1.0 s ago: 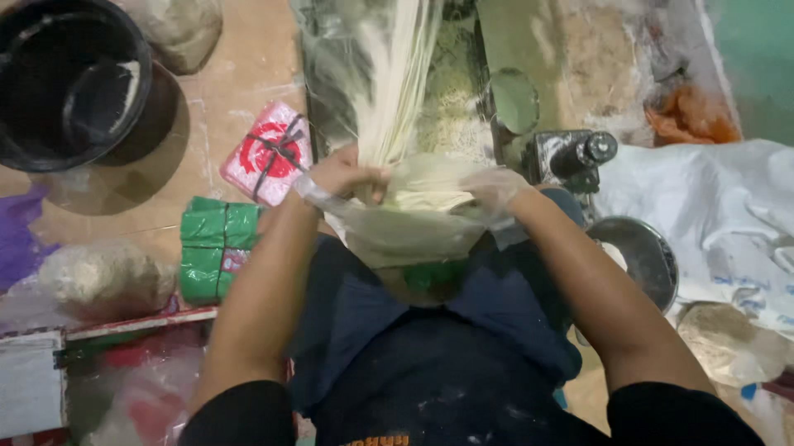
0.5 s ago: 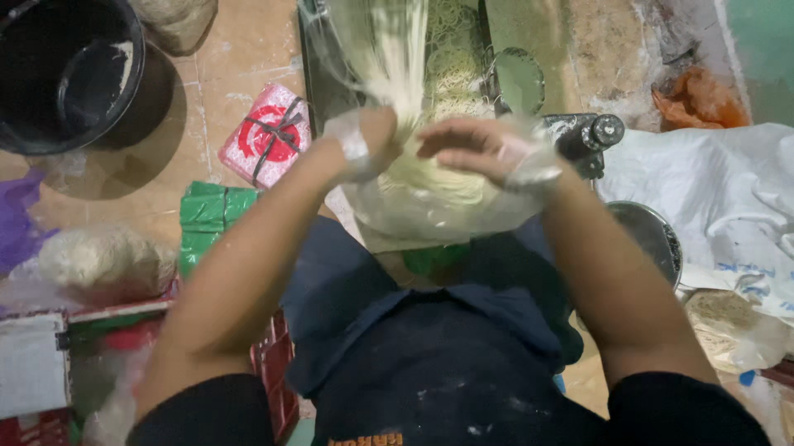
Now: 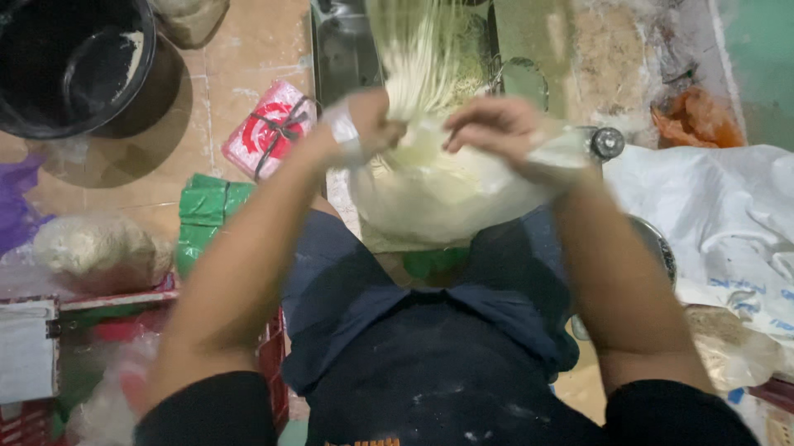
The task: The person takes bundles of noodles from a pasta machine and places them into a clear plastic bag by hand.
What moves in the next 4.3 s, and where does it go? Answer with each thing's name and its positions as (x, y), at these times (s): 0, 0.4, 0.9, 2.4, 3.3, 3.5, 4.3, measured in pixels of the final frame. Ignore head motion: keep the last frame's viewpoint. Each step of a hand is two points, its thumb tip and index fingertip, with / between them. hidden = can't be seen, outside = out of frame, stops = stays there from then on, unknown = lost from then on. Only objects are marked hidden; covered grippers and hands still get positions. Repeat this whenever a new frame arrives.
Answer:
clear plastic bag: (444, 192) (421, 210) (426, 213) (423, 196) (442, 205) (458, 198) (438, 207)
bundle of pale noodles: (412, 93) (389, 125) (383, 142) (428, 97) hidden hidden hidden
left hand: (403, 136)/(387, 144) (387, 163)/(377, 147) (385, 175)/(377, 169) (406, 116)/(427, 118) (403, 174)/(393, 163) (413, 166)/(403, 152) (399, 80)/(407, 85)
right hand: (460, 150)/(447, 139) (409, 222)/(406, 175) (419, 215)/(420, 188) (414, 100)/(418, 122) (437, 186)/(425, 170) (463, 135)/(431, 129) (418, 192)/(414, 175)

